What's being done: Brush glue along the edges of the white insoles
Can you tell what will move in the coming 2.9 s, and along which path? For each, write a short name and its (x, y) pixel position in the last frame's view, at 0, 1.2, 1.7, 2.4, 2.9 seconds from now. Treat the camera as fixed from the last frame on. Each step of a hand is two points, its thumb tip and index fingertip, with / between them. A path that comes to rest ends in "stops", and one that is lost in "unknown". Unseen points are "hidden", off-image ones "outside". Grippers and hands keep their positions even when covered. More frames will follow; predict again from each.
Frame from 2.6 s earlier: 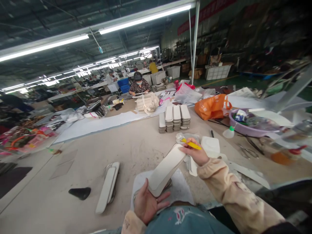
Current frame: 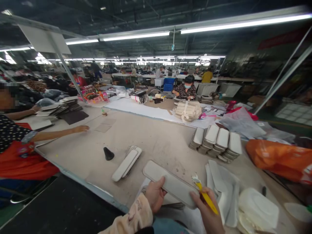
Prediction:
yellow glue brush: (206, 197) (202, 199) (199, 201) (198, 200) (186, 188)
white oblong insole: (171, 184) (167, 189) (165, 190) (165, 192) (167, 189)
left hand: (164, 177)/(162, 171) (151, 172)/(151, 170) (150, 172)/(150, 170) (160, 182)/(157, 176) (170, 179)/(166, 173)
right hand: (193, 195)/(200, 192) (190, 198)/(197, 197) (188, 200)/(194, 200) (189, 199)/(194, 199) (176, 195)/(183, 190)

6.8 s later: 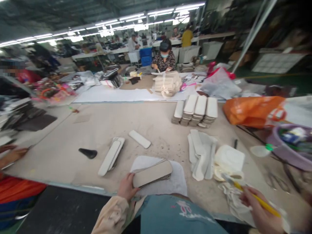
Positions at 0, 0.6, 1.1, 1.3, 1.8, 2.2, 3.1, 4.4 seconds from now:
yellow glue brush: (251, 196) (148, 173) (147, 172) (163, 166) (148, 177) (155, 174) (142, 177) (188, 164)
right hand: (241, 189)/(239, 187) (147, 170)/(148, 174) (144, 170)/(144, 174) (159, 164)/(159, 167) (145, 175)/(146, 179) (152, 172)/(152, 175) (140, 176)/(139, 178) (187, 161)/(186, 162)

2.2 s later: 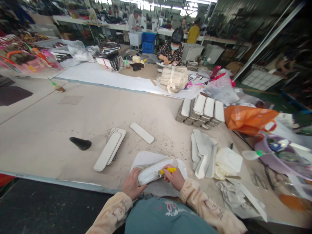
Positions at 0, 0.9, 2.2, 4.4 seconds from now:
yellow glue brush: (167, 171) (154, 174) (204, 165) (311, 220)
left hand: (144, 185)/(141, 170) (144, 185)/(142, 170) (144, 183)/(140, 168) (215, 148)/(212, 150)
right hand: (164, 169)/(163, 172) (152, 173)/(151, 175) (205, 162)/(200, 162) outside/(295, 211)

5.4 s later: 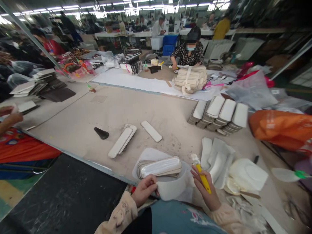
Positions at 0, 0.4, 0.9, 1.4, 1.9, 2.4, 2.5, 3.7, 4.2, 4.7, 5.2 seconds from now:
yellow glue brush: (202, 174) (191, 168) (196, 163) (183, 164) (180, 160) (180, 159) (180, 158) (179, 157) (179, 157) (183, 156) (183, 155)
thin white insole cover strip: (174, 189) (166, 190) (173, 188) (161, 171) (159, 168) (159, 166) stops
left hand: (157, 185)/(155, 186) (151, 189)/(151, 191) (151, 180)/(148, 184) (139, 173)/(140, 176) (140, 170)/(140, 173) (145, 180)/(141, 163) (145, 180)/(141, 163) (145, 176)/(142, 164) (143, 174)/(143, 165) stops
right hand: (196, 179)/(199, 175) (185, 174)/(190, 169) (194, 164)/(196, 163) (175, 168)/(181, 165) (172, 164)/(178, 161) (173, 162)/(179, 160) (174, 162)/(178, 160) (174, 162)/(177, 158) (175, 162)/(177, 158) (177, 160)/(179, 157) (178, 159)/(179, 154)

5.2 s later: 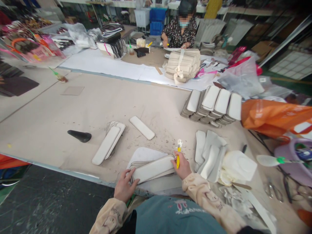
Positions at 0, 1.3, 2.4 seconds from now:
left hand: (136, 178)/(134, 169) (136, 178)/(134, 169) (146, 168)/(146, 157)

